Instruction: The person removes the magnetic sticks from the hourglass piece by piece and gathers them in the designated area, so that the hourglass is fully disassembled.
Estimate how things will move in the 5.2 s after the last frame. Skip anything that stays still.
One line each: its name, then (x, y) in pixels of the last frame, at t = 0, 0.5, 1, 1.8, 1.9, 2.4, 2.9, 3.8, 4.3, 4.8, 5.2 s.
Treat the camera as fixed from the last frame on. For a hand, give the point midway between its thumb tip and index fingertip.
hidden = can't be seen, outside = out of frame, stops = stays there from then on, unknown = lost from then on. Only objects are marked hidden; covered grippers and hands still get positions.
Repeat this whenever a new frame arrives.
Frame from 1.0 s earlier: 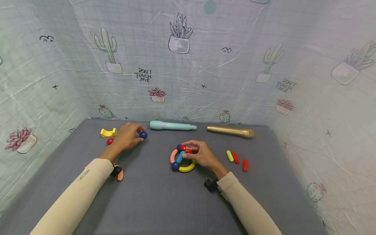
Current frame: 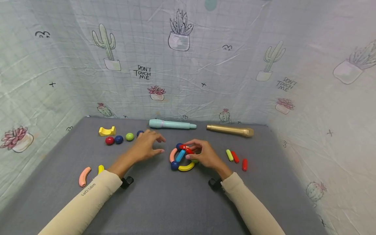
short red magnetic stick: (189, 151) (190, 152) (192, 148) (224, 155) (226, 156) stops
short red magnetic stick: (183, 147) (183, 147) (183, 147) (183, 147) (183, 147) (183, 147) (182, 147) (209, 144) (242, 146) (243, 150) (244, 154)
left hand: (163, 147) (175, 163) stops
right hand: (184, 152) (189, 156) (191, 151) (224, 158) (226, 159) (210, 150) (180, 148) (207, 141) (240, 144) (232, 142) (191, 150)

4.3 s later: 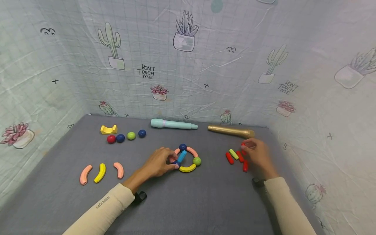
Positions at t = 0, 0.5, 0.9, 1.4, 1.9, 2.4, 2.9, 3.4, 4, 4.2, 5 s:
short light blue magnetic stick: (182, 156) (182, 156) (182, 156) (180, 157) (190, 152) (232, 150) (251, 158) stops
dark blue magnetic ball: (183, 147) (183, 147) (183, 147) (183, 147) (183, 147) (183, 147) (183, 147) (183, 147) (188, 146) (191, 145) (192, 145)
dark blue magnetic ball: (177, 164) (177, 164) (177, 164) (177, 164) (177, 164) (177, 164) (177, 164) (177, 164) (176, 159) (175, 155) (173, 152)
curved pink magnetic stick: (176, 151) (176, 151) (176, 151) (176, 151) (176, 151) (176, 151) (176, 151) (176, 151) (179, 149) (181, 146) (181, 145)
left hand: (176, 164) (176, 164) (177, 164) (176, 165) (177, 165) (177, 165) (177, 165) (177, 165) (176, 160) (175, 157) (188, 170)
right hand: (241, 145) (233, 143) (193, 150) (178, 155) (188, 148) (229, 145) (250, 152) (225, 150) (181, 168) (181, 170) (194, 165)

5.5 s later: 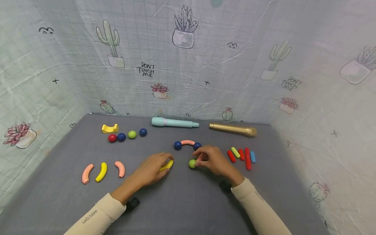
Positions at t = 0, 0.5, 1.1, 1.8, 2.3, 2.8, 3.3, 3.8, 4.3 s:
curved yellow magnetic stick: (167, 166) (132, 168) (128, 168) (121, 169) stops
green magnetic ball: (193, 164) (193, 164) (183, 166) (173, 162) (146, 141) (142, 139) (139, 137) stops
curved pink magnetic stick: (200, 157) (200, 156) (194, 164) (185, 167) (180, 166) (181, 167) (182, 167) (164, 163) (131, 167)
dark blue magnetic ball: (197, 146) (197, 146) (198, 154) (195, 160) (192, 164) (192, 165) (190, 164) stops
dark blue magnetic ball: (178, 146) (178, 145) (181, 144) (189, 144) (193, 146) stops
curved pink magnetic stick: (187, 142) (187, 142) (191, 145) (195, 148) (196, 150) (197, 151) (197, 153) (197, 155) (197, 157)
left hand: (170, 165) (134, 168) (150, 162) (177, 165) (148, 143) (157, 145) (182, 168) (166, 164) (135, 166)

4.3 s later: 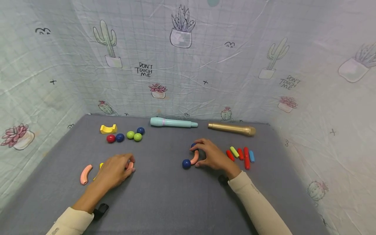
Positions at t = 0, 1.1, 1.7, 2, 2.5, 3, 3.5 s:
dark blue magnetic ball: (186, 164) (170, 160) (148, 133) stops
dark blue magnetic ball: (194, 146) (194, 161) (191, 165) (189, 164) (185, 164) (184, 162) (157, 143)
curved pink magnetic stick: (196, 157) (183, 166) (178, 167) (177, 168) (177, 170) (157, 169) (139, 173)
left hand: (134, 166) (173, 162) (149, 135) (157, 140) (176, 170) (160, 170) (141, 175)
right hand: (192, 158) (188, 165) (186, 168) (185, 168) (182, 167) (180, 164) (155, 144)

